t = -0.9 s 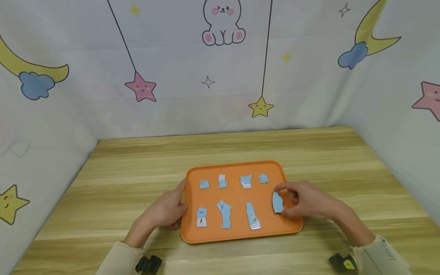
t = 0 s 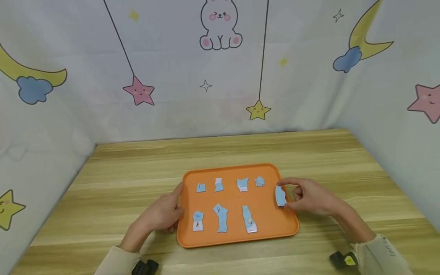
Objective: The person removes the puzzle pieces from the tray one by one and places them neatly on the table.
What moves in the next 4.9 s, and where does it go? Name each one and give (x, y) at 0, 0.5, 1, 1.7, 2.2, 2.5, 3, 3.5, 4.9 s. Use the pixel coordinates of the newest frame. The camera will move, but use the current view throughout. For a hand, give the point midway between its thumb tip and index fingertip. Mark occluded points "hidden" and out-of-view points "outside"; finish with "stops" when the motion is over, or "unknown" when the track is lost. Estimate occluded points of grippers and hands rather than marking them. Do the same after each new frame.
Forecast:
plain light blue paper puzzle piece: (280, 196) (285, 191) (288, 182) (286, 176) (283, 174) stops
right hand: (275, 194) (280, 189) (284, 181) (281, 174) (279, 173) (278, 173) (273, 174) (273, 175) (265, 177)

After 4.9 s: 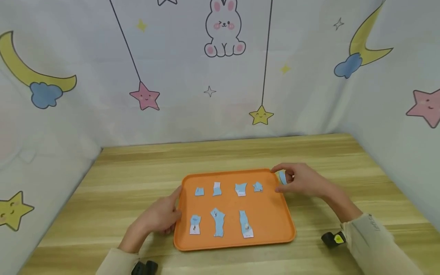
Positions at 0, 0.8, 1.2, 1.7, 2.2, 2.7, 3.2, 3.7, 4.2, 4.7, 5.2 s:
long blue paper puzzle piece with pink end: (246, 225) (246, 225) (246, 225) (246, 225) (246, 225) (247, 223) (248, 221) (249, 218) (251, 214) (254, 209) (257, 207)
right hand: (268, 181) (249, 212) (243, 221) (242, 223) (242, 223) (244, 221) (244, 219) (245, 217) (249, 213) (251, 208) (254, 205)

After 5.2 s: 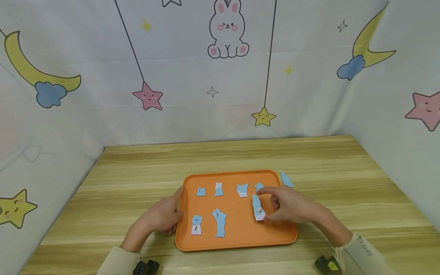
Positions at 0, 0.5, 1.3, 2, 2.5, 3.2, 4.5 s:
long blue paper puzzle piece with pink end: (258, 208) (260, 206) (262, 205) (265, 203) (269, 201) (277, 197) (290, 191)
right hand: (256, 206) (257, 205) (259, 204) (261, 202) (265, 200) (274, 196) (287, 190)

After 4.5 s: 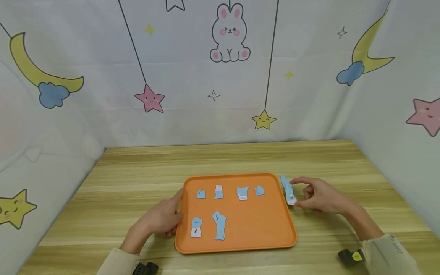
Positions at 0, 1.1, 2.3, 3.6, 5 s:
long blue paper puzzle piece with pink end: (290, 194) (299, 191) (302, 186) stops
right hand: (287, 193) (295, 189) (298, 183) (296, 182) (290, 178)

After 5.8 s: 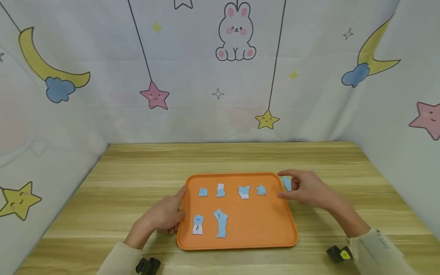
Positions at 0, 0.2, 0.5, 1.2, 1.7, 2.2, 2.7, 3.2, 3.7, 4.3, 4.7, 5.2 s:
right hand: (273, 185) (266, 188) (256, 192) (237, 205) (231, 210) (227, 217) (224, 224) (220, 225) (220, 223) stops

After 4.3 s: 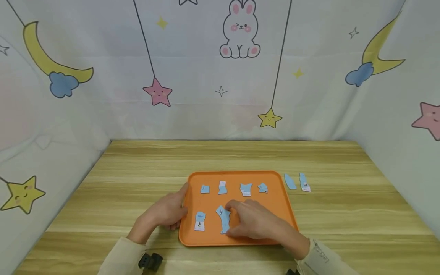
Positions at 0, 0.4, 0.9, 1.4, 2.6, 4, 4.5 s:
Y-shaped blue paper puzzle piece: (225, 219) (224, 220) (226, 220) (231, 216) (249, 208) (266, 204) (270, 201)
right hand: (223, 220) (222, 219) (224, 219) (229, 215) (246, 209) (264, 204) (268, 202)

